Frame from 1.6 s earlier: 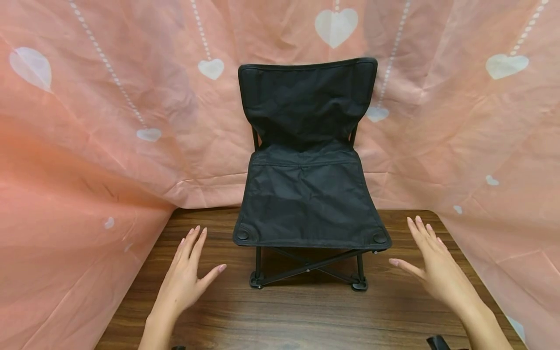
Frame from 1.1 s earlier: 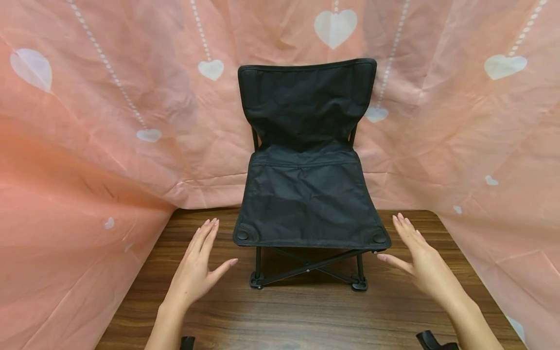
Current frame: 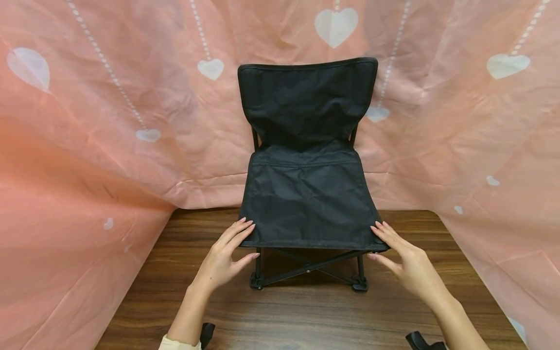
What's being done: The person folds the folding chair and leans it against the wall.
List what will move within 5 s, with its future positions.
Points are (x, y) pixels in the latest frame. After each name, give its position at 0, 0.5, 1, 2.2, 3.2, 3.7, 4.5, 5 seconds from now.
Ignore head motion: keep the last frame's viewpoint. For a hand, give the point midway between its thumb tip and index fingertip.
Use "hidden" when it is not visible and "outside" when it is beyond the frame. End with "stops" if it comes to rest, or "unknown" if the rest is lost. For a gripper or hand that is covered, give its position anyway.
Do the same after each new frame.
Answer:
black folding chair: (306, 171) (306, 171) (306, 171) (307, 171) (306, 179) (305, 184) stops
left hand: (261, 242) (260, 241) (257, 243) (256, 246) (252, 259) (250, 269) stops
right hand: (377, 243) (376, 246) (376, 248) (376, 250) (383, 265) (386, 277) stops

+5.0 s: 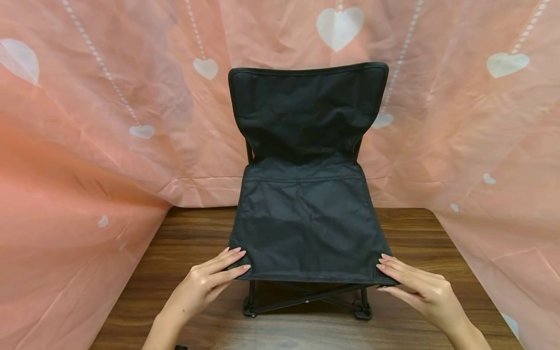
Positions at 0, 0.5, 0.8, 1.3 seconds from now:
left hand: (248, 274) (251, 266) (255, 259) (266, 243)
right hand: (389, 281) (386, 275) (381, 268) (368, 250)

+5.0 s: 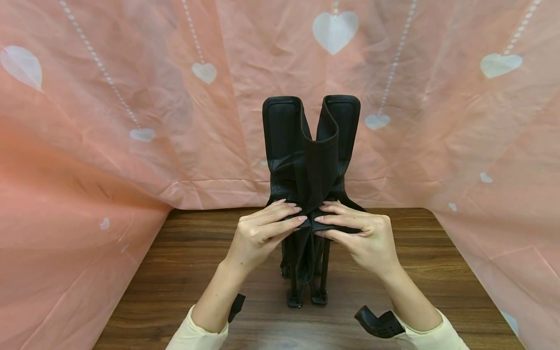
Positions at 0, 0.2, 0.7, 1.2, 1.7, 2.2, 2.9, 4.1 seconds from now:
left hand: (305, 224) (305, 223) (305, 223) (303, 227) (244, 217) (274, 257) (298, 278) (296, 274)
right hand: (326, 228) (326, 227) (326, 226) (340, 225) (404, 209) (335, 262) (321, 279) (319, 275)

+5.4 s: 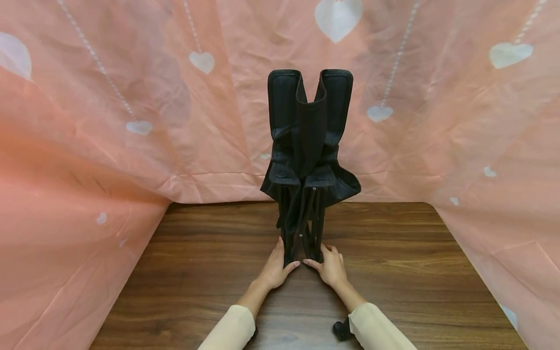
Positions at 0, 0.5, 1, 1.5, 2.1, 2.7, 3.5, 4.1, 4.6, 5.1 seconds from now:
black folding chair: (306, 165) (305, 160) (305, 155) (304, 155) (304, 152) (301, 149) stops
left hand: (294, 249) (293, 243) (293, 240) (293, 244) (291, 240) (290, 237) stops
right hand: (314, 251) (313, 243) (312, 240) (313, 240) (312, 236) (311, 232) stops

